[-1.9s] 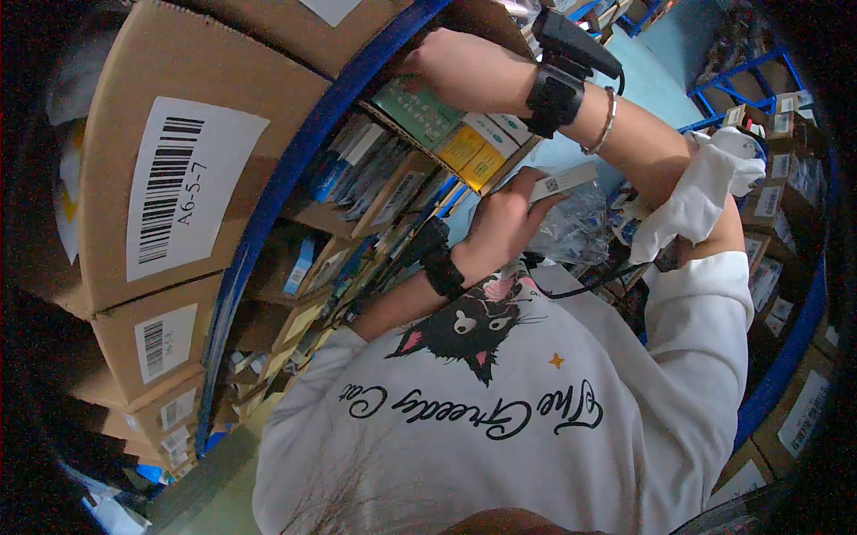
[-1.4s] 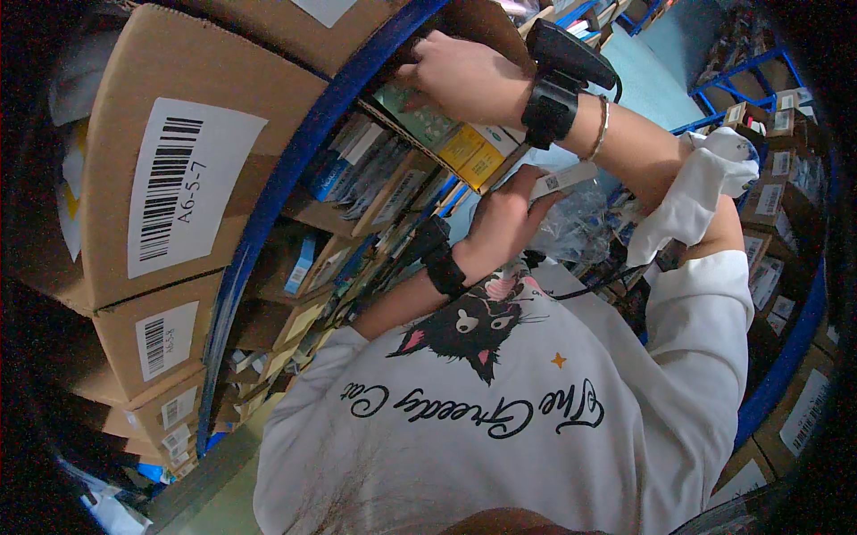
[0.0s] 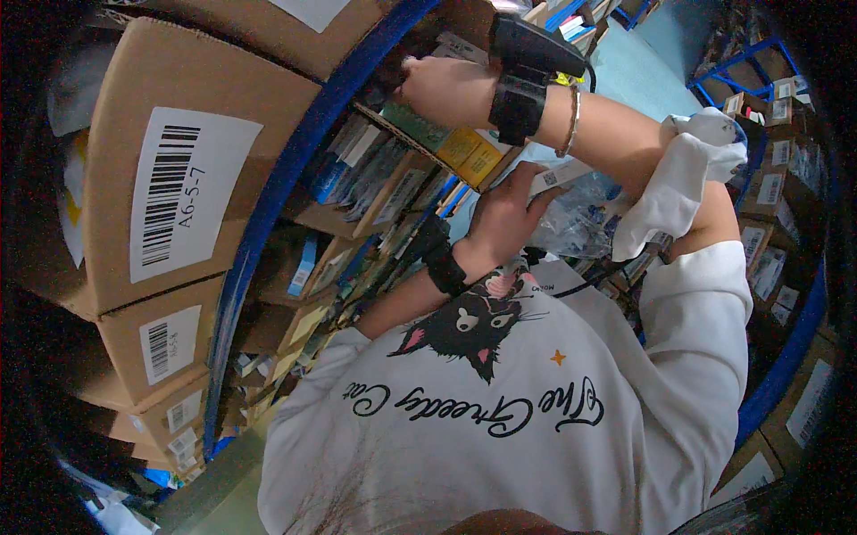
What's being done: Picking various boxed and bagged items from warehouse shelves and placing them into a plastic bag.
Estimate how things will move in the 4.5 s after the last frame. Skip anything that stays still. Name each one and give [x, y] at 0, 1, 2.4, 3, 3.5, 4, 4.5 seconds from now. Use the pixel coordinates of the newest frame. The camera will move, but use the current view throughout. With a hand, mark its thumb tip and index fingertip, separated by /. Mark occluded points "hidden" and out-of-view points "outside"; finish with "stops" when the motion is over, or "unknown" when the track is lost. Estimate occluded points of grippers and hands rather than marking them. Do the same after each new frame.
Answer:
clear plastic bag: [578, 221] [583, 230] [582, 224] [565, 238] [574, 228] stops
white and green medicine box: [560, 175] [584, 141] [416, 102] stops
white medicine box with orange stripe: [502, 116] [502, 116] hidden [511, 89] [508, 89] [436, 79] [441, 52]
left hand: [553, 193]/[541, 170] [561, 196]/[546, 175] [551, 196]/[547, 190] [544, 199]/[545, 181] [552, 194]/[543, 185] [545, 194]/[541, 185] [551, 192]/[548, 184]
right hand: [432, 97]/[408, 98] [630, 138]/[611, 117] [456, 110]/[443, 72] [503, 141]/[515, 114] [510, 131]/[520, 83] [462, 128]/[445, 92] [460, 85]/[442, 32]

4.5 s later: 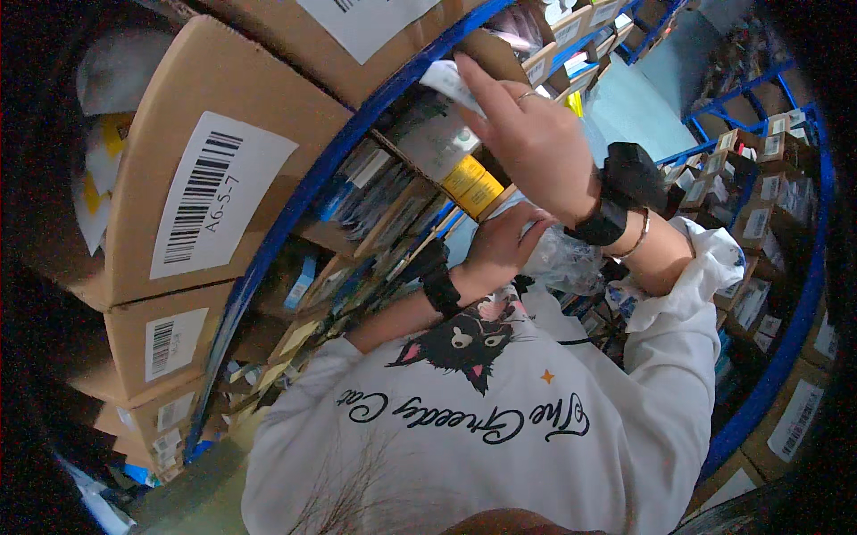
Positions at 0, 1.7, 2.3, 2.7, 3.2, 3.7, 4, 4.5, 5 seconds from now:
clear plastic bag: [565, 262] [570, 244] [565, 247] [563, 235] [532, 206] [518, 232] [562, 207] [556, 206] [569, 182]
white medicine box with orange stripe: [454, 86] [475, 74] [480, 77] hidden hidden hidden hidden hidden hidden
white medicine box with orange stripe: [492, 160] [492, 160] [492, 160] [492, 160] [492, 160] [443, 105] [463, 113] stops
open cardboard bin of medicine boxes: [458, 150] [458, 150] [458, 150] [459, 144] [444, 129] [436, 128] stops
left hand: [544, 224]/[541, 216] [548, 221]/[540, 214] [547, 220]/[541, 214] [539, 213]/[530, 208] [506, 182]/[503, 171] [493, 195]/[488, 175] [535, 177]/[529, 170] [536, 173]/[532, 156] [542, 153]/[534, 148]
right hand: [469, 119]/[458, 69] [502, 76]/[470, 38] [508, 119]/[488, 90] [499, 113]/[483, 91] [516, 163]/[494, 140] [445, 160]/[423, 141] [563, 114]/[554, 115] [475, 84]/[503, 87] [551, 70]/[547, 86]

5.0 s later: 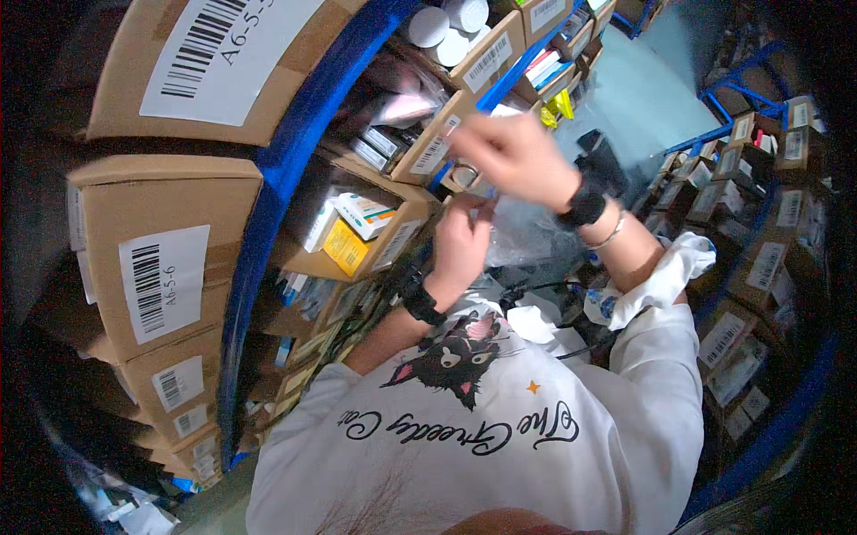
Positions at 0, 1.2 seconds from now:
clear plastic bag: [522, 234] [634, 184]
left hand: [489, 207]/[481, 200] [623, 148]/[613, 147]
right hand: [452, 137]/[463, 147] [619, 72]/[607, 66]

